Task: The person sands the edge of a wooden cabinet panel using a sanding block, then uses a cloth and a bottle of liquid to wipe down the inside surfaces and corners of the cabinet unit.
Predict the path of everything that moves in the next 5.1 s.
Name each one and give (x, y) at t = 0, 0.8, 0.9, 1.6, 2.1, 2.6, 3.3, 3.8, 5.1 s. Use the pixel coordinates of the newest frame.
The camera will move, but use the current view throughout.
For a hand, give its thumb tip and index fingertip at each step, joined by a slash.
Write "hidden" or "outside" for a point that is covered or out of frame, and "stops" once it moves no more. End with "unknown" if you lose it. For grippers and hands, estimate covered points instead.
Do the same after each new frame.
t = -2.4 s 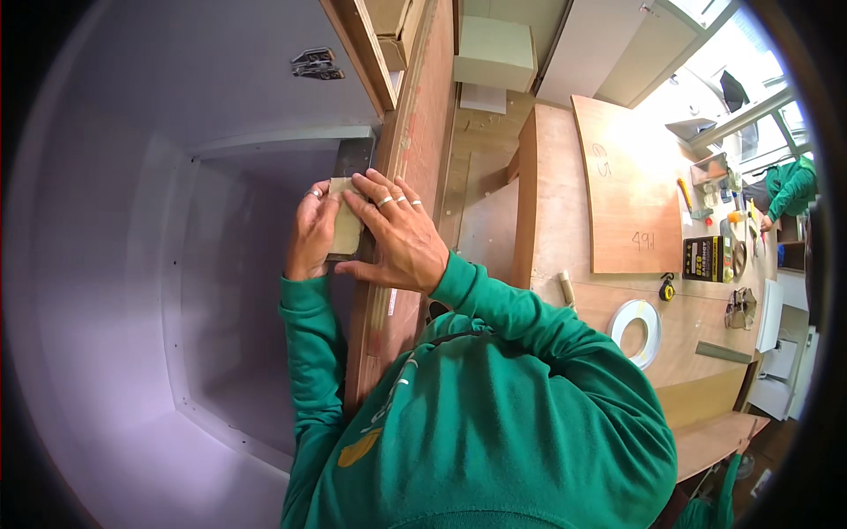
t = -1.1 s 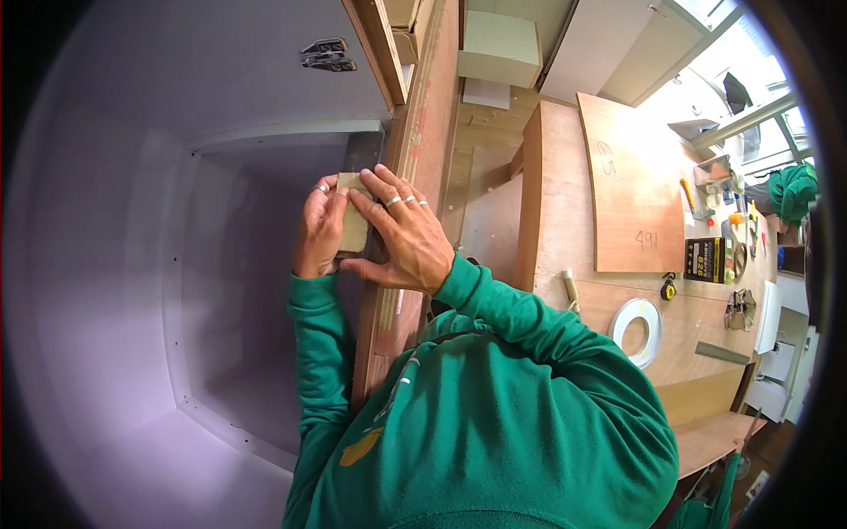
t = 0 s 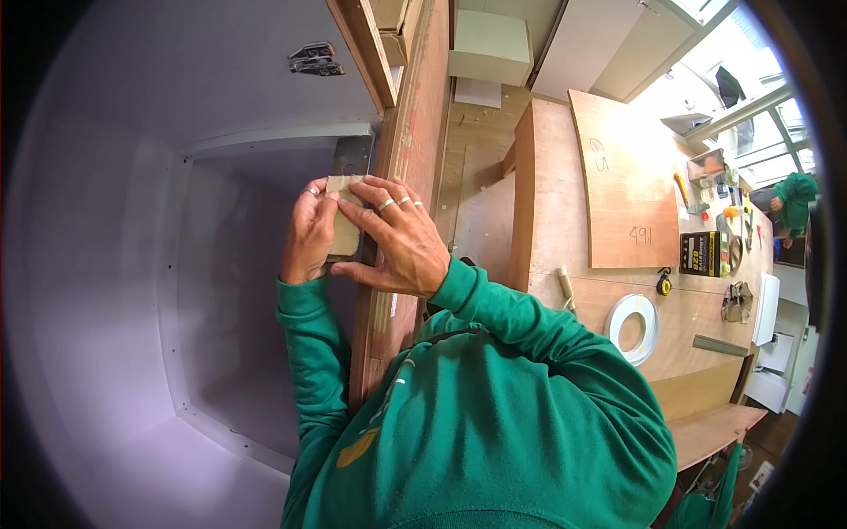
flat metal blade with beige wrap: (345, 194) (344, 191) (347, 191) (344, 189) (346, 189) (341, 183) (304, 199) (324, 193) (322, 198)
left hand: (335, 192)/(346, 182) (335, 185)/(345, 176) (336, 184)/(345, 175) (336, 185)/(345, 170) (341, 179)/(351, 163) (333, 173)/(339, 154) (292, 198)/(298, 173) (309, 193)/(316, 169) (310, 198)/(319, 175)

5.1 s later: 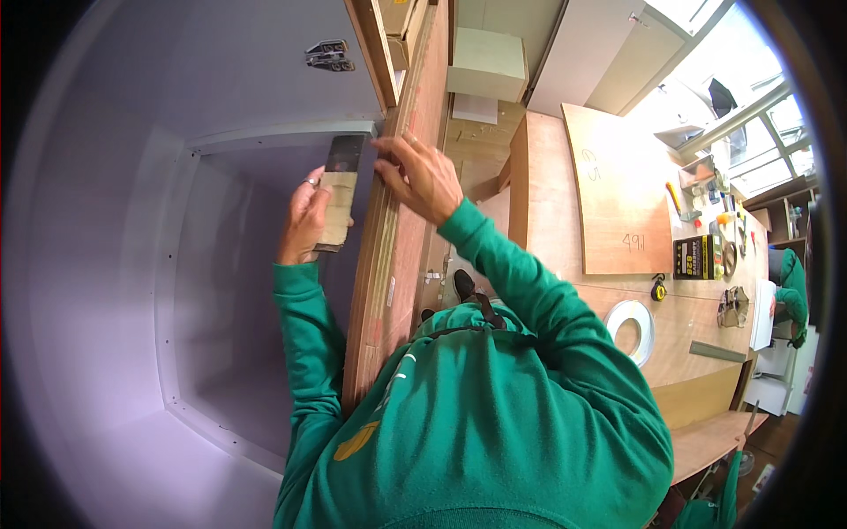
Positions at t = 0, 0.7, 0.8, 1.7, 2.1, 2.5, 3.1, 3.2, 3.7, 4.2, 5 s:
flat metal blade with beige wrap: (339, 188) (351, 186) (350, 190) (356, 189) (357, 188) (359, 188) stops
left hand: (329, 186)/(337, 168) (340, 183)/(346, 164) (339, 181)/(345, 161) (346, 182)/(353, 165) (345, 182)/(351, 163) (347, 182)/(355, 164) (352, 181)/(360, 162) stops
right hand: (378, 166)/(379, 151) (374, 193)/(374, 156) (367, 215)/(369, 167) unknown

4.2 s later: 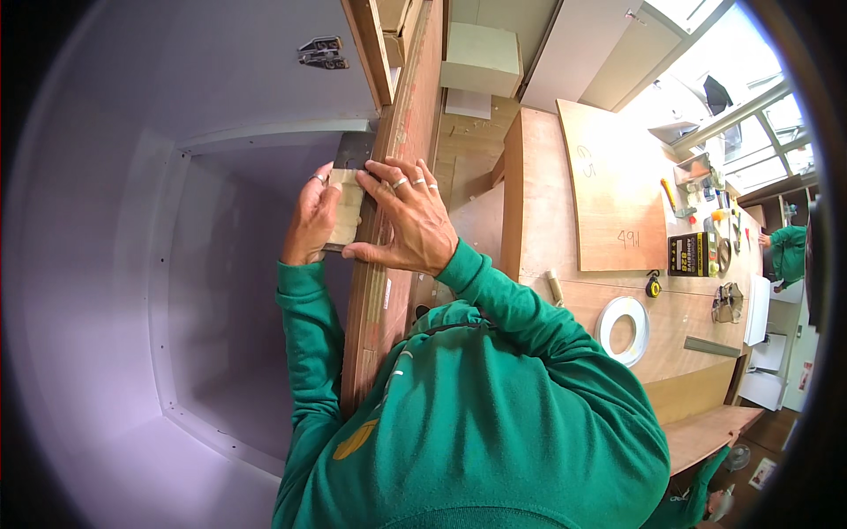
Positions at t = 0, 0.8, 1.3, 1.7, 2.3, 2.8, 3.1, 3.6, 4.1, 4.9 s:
flat metal blade with beige wrap: (347, 188) (349, 187) (337, 182) (342, 184) (324, 179) (281, 190) (295, 184) (364, 208) (539, 231) (535, 256)
left hand: (335, 183)/(341, 163) (340, 185)/(342, 167) (328, 176)/(335, 157) (333, 179)/(339, 161) (315, 175)/(321, 155) (270, 191)/(273, 167) (285, 185)/(291, 157) (349, 210)/(361, 171) (315, 135)/(312, 122) (296, 177)/(299, 156)
right hand: (350, 257)/(365, 175) (349, 256)/(366, 177) (348, 248)/(360, 176) (348, 252)/(363, 179) (360, 209)/(370, 160) (374, 147)/(381, 132) (367, 140)/(366, 125) (414, 190)/(388, 178) (548, 216)/(535, 212) (531, 245)/(535, 247)

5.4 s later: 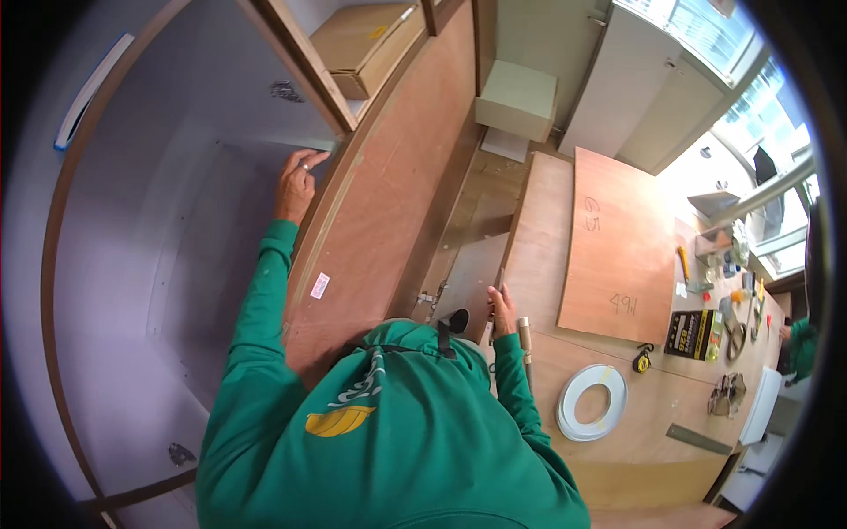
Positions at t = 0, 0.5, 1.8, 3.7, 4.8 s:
flat metal blade with beige wrap: (502, 299) (503, 273) (447, 231) (519, 299) (532, 301)
left hand: (304, 174)/(323, 152) (305, 171)/(324, 141) (316, 158)/(329, 145) (317, 153)/(313, 158) (319, 161)/(326, 147)
right hand: (491, 290)/(495, 282) (494, 262)/(498, 250) (442, 216)/(444, 209) (520, 294)/(530, 290) (533, 292)/(543, 291)

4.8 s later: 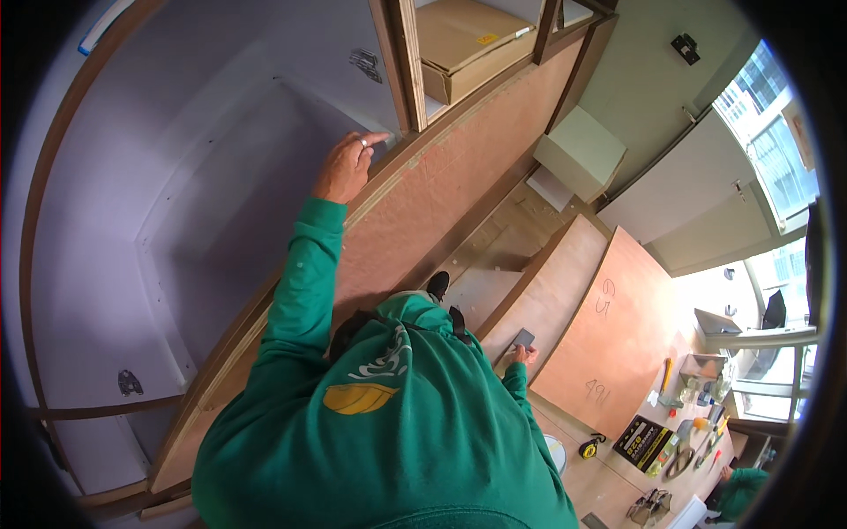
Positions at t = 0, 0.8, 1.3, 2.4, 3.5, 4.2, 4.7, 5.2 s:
flat metal blade with beige wrap: (515, 352) (458, 240) (384, 203) (361, 192) (358, 189) stops
left hand: (368, 148)/(381, 137) (357, 170)/(365, 165) (384, 158)/(382, 162) (372, 147)/(364, 155) (372, 145)/(365, 156) stops
right hand: (520, 344)/(530, 346) (469, 216)/(468, 214) (392, 178)/(396, 177) (372, 182)/(359, 192) stops

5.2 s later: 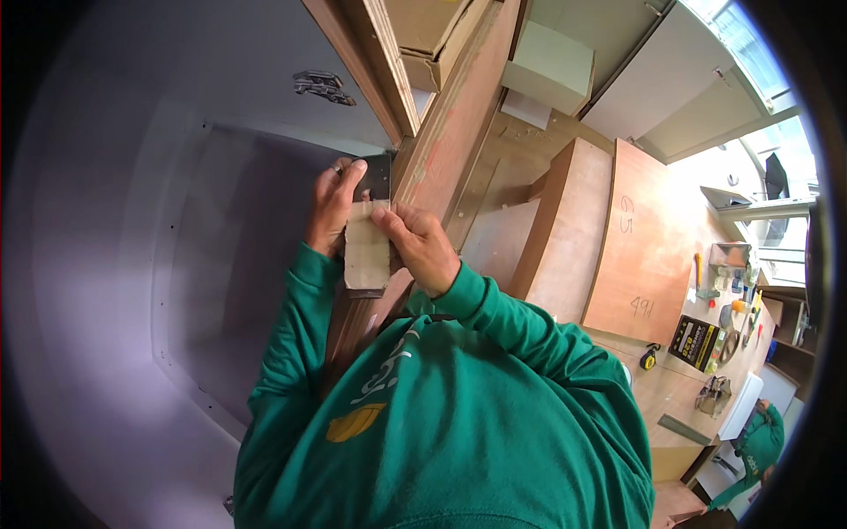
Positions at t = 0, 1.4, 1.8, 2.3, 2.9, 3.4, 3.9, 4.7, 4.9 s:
flat metal blade with beige wrap: (368, 222) (548, 267) (549, 252) (546, 258) (543, 254) (535, 255) (532, 266) (538, 258) (541, 258)
left hand: (362, 159)/(360, 178) (357, 165)/(365, 149) (369, 160)/(368, 155) (362, 159)/(360, 153) (355, 169)/(368, 152) (376, 153)/(368, 150) (368, 154)/(363, 147) (375, 154)/(372, 147) (365, 153)/(361, 151)
right hand: (381, 212)/(369, 228) (559, 265)/(547, 269) (558, 249)/(553, 263) (557, 254)/(552, 267) (552, 251)/(546, 263) (543, 249)/(544, 262) (542, 263)/(536, 270) (545, 253)/(539, 258) (547, 253)/(541, 258)

